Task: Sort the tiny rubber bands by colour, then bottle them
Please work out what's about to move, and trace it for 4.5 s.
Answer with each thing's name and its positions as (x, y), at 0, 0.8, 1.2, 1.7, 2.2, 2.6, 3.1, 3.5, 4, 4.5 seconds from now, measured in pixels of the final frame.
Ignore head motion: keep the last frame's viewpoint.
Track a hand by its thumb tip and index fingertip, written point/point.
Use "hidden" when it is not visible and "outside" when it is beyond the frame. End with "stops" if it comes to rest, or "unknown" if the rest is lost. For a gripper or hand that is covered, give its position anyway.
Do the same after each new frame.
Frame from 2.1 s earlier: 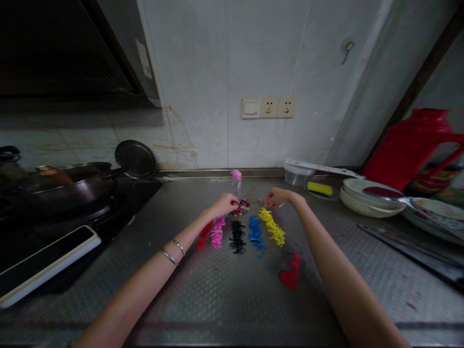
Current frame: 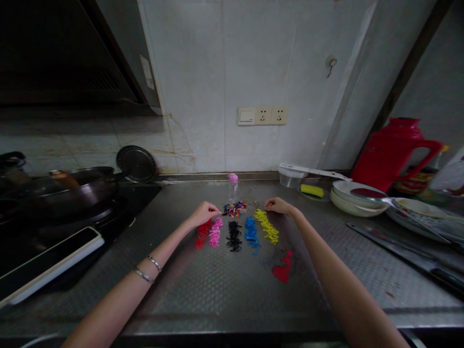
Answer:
tiny red rubber band: (220, 214) (212, 212) (209, 210) hidden hidden hidden hidden hidden hidden hidden
tiny yellow rubber band: hidden hidden hidden (243, 203) (258, 205) (259, 209) (262, 210) hidden hidden hidden
tiny red rubber band: hidden hidden hidden hidden hidden hidden (245, 208) (235, 207) (220, 216) (211, 214)
left hand: (222, 213)/(221, 215) (212, 209)/(212, 212) (209, 208)/(211, 211) (217, 206)/(219, 208) (236, 208)/(239, 208) (243, 211)/(245, 211) (244, 210)/(244, 211) (234, 209)/(236, 210) (219, 216)/(221, 217) (212, 211)/(214, 213)
right hand: (267, 209)/(265, 210) (253, 206)/(246, 203) (237, 211)/(235, 211) (245, 202)/(243, 203) (261, 206)/(259, 207) (263, 211)/(260, 211) (265, 210)/(262, 211) (267, 210)/(265, 210) (262, 211)/(260, 211) (241, 217)/(239, 215)

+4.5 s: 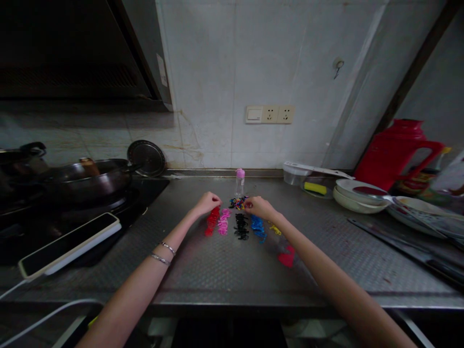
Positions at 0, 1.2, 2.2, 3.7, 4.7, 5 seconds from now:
tiny yellow rubber band: hidden hidden hidden (250, 204) (266, 203) (267, 202)
left hand: (220, 203)/(222, 205) (212, 199)/(214, 201) (230, 205)/(234, 204) (238, 208)/(236, 212) (226, 204)/(228, 207) (228, 205)/(230, 207)
right hand: (247, 209)/(245, 208) (232, 202)/(228, 199) (257, 203)/(252, 201) (253, 206)/(250, 205) (269, 202)/(267, 204) (270, 202)/(267, 202)

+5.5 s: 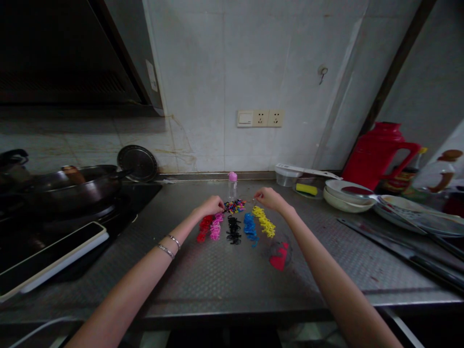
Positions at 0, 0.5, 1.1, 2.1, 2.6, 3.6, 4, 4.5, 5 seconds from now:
tiny black rubber band: hidden hidden hidden (228, 203) (232, 215) hidden hidden hidden hidden
tiny pink rubber band: hidden hidden hidden hidden hidden hidden hidden (227, 209) (218, 210)
left hand: (222, 210)/(225, 211) (223, 210)/(225, 211) (221, 204)/(223, 205) (226, 207)/(231, 204) (230, 217)/(235, 215) (223, 208)/(227, 208) (224, 208)/(226, 210) (226, 210)/(227, 212) (217, 210)/(218, 212)
right hand: (260, 199)/(255, 199) (252, 197)/(247, 197) (238, 199)/(233, 198) (237, 201)/(235, 201) (241, 204)/(240, 205) (238, 208)/(237, 210) (239, 207)/(238, 209) (240, 207)/(238, 209) (240, 206)/(236, 206)

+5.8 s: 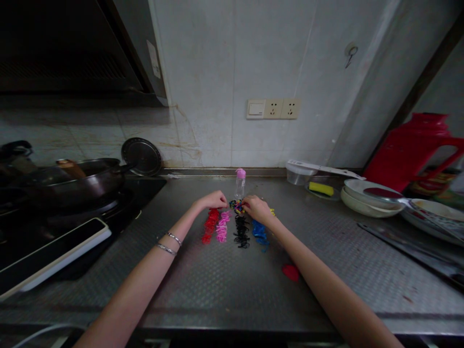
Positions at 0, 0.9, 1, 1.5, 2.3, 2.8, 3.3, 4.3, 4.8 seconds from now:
tiny red rubber band: hidden (243, 202) (243, 200) (217, 202) hidden hidden hidden hidden hidden
left hand: (225, 207)/(227, 211) (213, 196)/(214, 199) (212, 196)/(212, 199) (210, 191)/(211, 194) (231, 205)/(234, 205) (236, 210)/(240, 209) (232, 209)/(237, 210) stops
right hand: (243, 206)/(242, 206) (245, 203)/(244, 203) (246, 202)/(245, 202) (221, 202)/(219, 202) (258, 202)/(257, 203) (257, 205)/(255, 206) stops

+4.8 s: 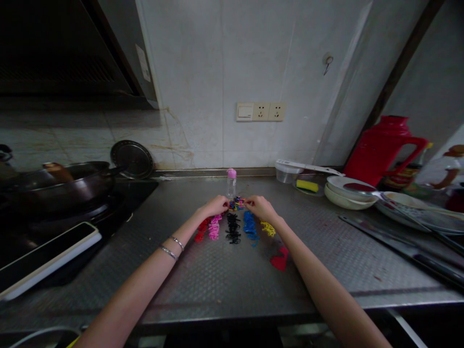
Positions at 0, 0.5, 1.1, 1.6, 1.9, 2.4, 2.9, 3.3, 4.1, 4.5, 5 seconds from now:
tiny yellow rubber band: hidden (239, 203) (260, 202) (259, 202) (259, 202) hidden hidden hidden hidden hidden hidden
tiny red rubber band: hidden hidden hidden (230, 206) (226, 203) (206, 206) (207, 205) hidden hidden hidden hidden
tiny pink rubber band: hidden hidden hidden hidden hidden hidden hidden (241, 202) (234, 200) (222, 208) hidden
left hand: (227, 208)/(229, 210) (236, 203)/(237, 205) (228, 207)/(232, 208) (229, 210)/(231, 211) (224, 204)/(226, 206) (204, 206)/(208, 207) (203, 205)/(207, 206) (204, 205)/(208, 206) (203, 205)/(207, 205) (203, 206)/(208, 206) (208, 204)/(213, 204)
right hand: (246, 204)/(244, 205) (242, 206)/(240, 205) (261, 203)/(259, 203) (262, 203)/(260, 203) (262, 203)/(260, 202) (258, 204)/(255, 204) (243, 206)/(241, 205) (244, 206)/(240, 206) (237, 204)/(232, 203) (226, 206)/(220, 206) (252, 208)/(250, 208)

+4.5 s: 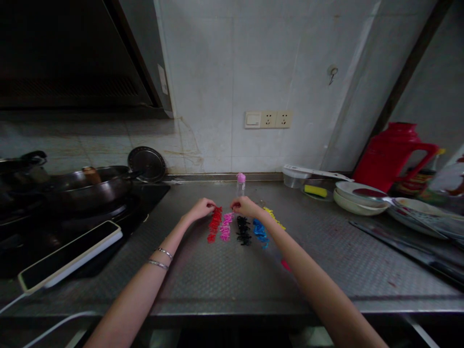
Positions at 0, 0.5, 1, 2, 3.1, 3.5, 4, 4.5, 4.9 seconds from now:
tiny red rubber band: hidden hidden hidden (250, 206) (254, 208) (221, 204) hidden hidden hidden
left hand: (215, 208)/(218, 209) (219, 206)/(223, 207) (227, 206)/(231, 206) (247, 209)/(250, 211) (253, 213)/(256, 213) (221, 203)/(222, 203) (210, 205)/(213, 203) stops
right hand: (236, 209)/(230, 209) (262, 211)/(259, 211) (264, 212)/(263, 211) (265, 207)/(262, 207) (267, 207)/(263, 206) (266, 207)/(262, 206) (259, 208)/(253, 208) (253, 208)/(249, 209) (251, 207)/(251, 207)

